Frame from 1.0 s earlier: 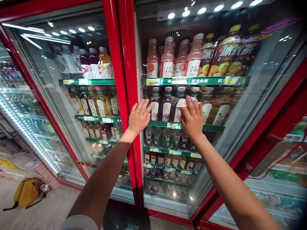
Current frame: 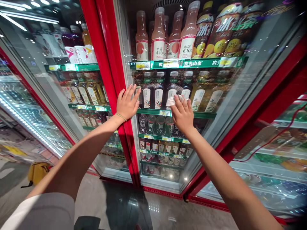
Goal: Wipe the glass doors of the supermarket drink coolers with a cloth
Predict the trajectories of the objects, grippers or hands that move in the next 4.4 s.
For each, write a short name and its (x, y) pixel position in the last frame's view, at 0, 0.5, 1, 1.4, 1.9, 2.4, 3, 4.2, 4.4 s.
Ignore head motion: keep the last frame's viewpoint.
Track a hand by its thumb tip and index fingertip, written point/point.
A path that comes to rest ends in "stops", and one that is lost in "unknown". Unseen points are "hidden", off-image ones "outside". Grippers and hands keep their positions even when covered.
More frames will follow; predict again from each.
small white cloth: (175, 101) (206, 85) (220, 82) (223, 80) (240, 82) (226, 84) (200, 83) (170, 94) (179, 84)
right hand: (173, 110)/(168, 102) (196, 97)/(198, 84) (211, 95)/(212, 81) (212, 94)/(213, 80) (225, 94)/(228, 82) (214, 97)/(214, 85) (196, 95)/(191, 85) (170, 102)/(164, 95) (174, 96)/(172, 84)

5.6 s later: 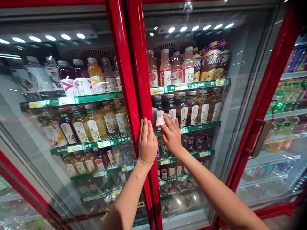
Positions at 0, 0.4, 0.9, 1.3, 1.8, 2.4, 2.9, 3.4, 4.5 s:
small white cloth: (163, 121) (174, 122) (161, 132) (159, 131) (172, 124) (176, 122) (188, 123) (183, 123) (204, 112)
left hand: (152, 133)/(150, 121) (151, 134)/(152, 122) (152, 133)/(152, 121) (154, 136)/(153, 124) (157, 139)/(157, 124) (169, 139)/(169, 125) (168, 137)/(170, 125) (168, 137)/(175, 127) (188, 124)/(193, 113)
right hand: (164, 130)/(158, 124) (170, 128)/(165, 127) (162, 142)/(158, 141) (164, 141)/(158, 138) (171, 135)/(164, 130) (178, 134)/(170, 129) (187, 131)/(180, 123) (187, 132)/(178, 127) (207, 117)/(202, 110)

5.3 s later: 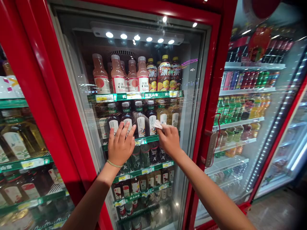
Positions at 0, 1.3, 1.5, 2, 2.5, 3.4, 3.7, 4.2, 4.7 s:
small white cloth: (158, 125) (196, 120) (199, 113) (198, 123) (197, 132) (191, 129) (168, 137) (167, 134) (150, 138)
left hand: (132, 137)/(135, 126) (131, 137)/(136, 126) (136, 137)/(141, 126) (177, 138)/(185, 129) (174, 139)/(184, 130) (149, 147)/(156, 139) (147, 147)/(154, 139) (143, 145)/(149, 141) (132, 154)/(137, 148)
right hand: (161, 131)/(157, 124) (195, 127)/(195, 116) (197, 125)/(195, 114) (199, 129)/(197, 120) (198, 137)/(194, 129) (184, 139)/(179, 130) (171, 142)/(165, 134) (166, 142)/(161, 134) (154, 145)/(149, 137)

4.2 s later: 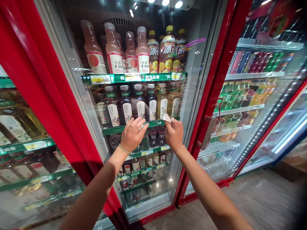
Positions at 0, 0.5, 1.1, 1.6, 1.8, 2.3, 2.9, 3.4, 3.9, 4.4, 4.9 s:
small white cloth: (167, 118) (150, 122) (150, 121) (143, 126) (144, 123) (136, 129) (121, 124) (106, 140) (106, 143) (119, 133) (134, 138)
left hand: (144, 128)/(149, 124) (132, 137)/(137, 131) (131, 138)/(136, 133) (131, 138)/(136, 133) (128, 139)/(132, 132) (108, 144)/(113, 135) (103, 148)/(108, 142) (91, 151)/(86, 141) (93, 153)/(87, 144) (94, 152)/(95, 143) (115, 148)/(116, 137)
right hand: (166, 126)/(162, 118) (154, 129)/(149, 121) (151, 128)/(146, 123) (146, 130)/(141, 128) (146, 129)/(142, 125) (139, 134)/(133, 131) (125, 132)/(119, 126) (109, 143)/(105, 140) (108, 148)/(104, 146) (121, 143)/(117, 140) (138, 140)/(133, 137)

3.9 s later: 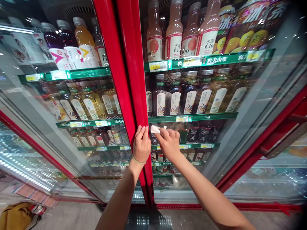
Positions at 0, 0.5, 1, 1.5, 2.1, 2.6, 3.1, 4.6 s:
small white cloth: (155, 130) (169, 123) (183, 129) (219, 121) (250, 118) (268, 125) (215, 129) (231, 122)
left hand: (147, 136)/(147, 128) (147, 136)/(154, 128) (165, 136)/(170, 125) (176, 137)/(179, 125) (184, 133)/(182, 123) (181, 134)/(181, 124) (181, 137)/(185, 127) (178, 136)/(178, 127)
right hand: (158, 134)/(154, 132) (170, 132)/(166, 129) (187, 132)/(181, 128) (214, 129)/(208, 122) (246, 129)/(242, 119) (259, 135)/(263, 122) (216, 135)/(214, 124) (228, 128)/(229, 120)

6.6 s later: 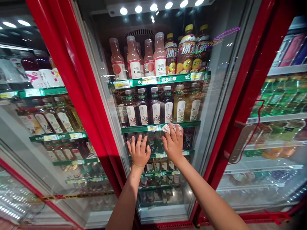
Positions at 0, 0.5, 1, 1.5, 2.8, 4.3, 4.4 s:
small white cloth: (170, 128) (150, 136) (141, 134) (125, 136) (201, 136) (200, 143) (209, 144)
left hand: (147, 145)/(146, 138) (133, 148)/(136, 138) (115, 153)/(116, 142) (108, 159)/(111, 144) (159, 148)/(160, 140) (163, 152)/(161, 141) (163, 152)/(161, 141)
right hand: (163, 139)/(162, 133) (148, 144)/(147, 139) (135, 143)/(135, 139) (123, 148)/(120, 143) (191, 144)/(189, 138) (197, 149)/(196, 139) (199, 148)/(199, 138)

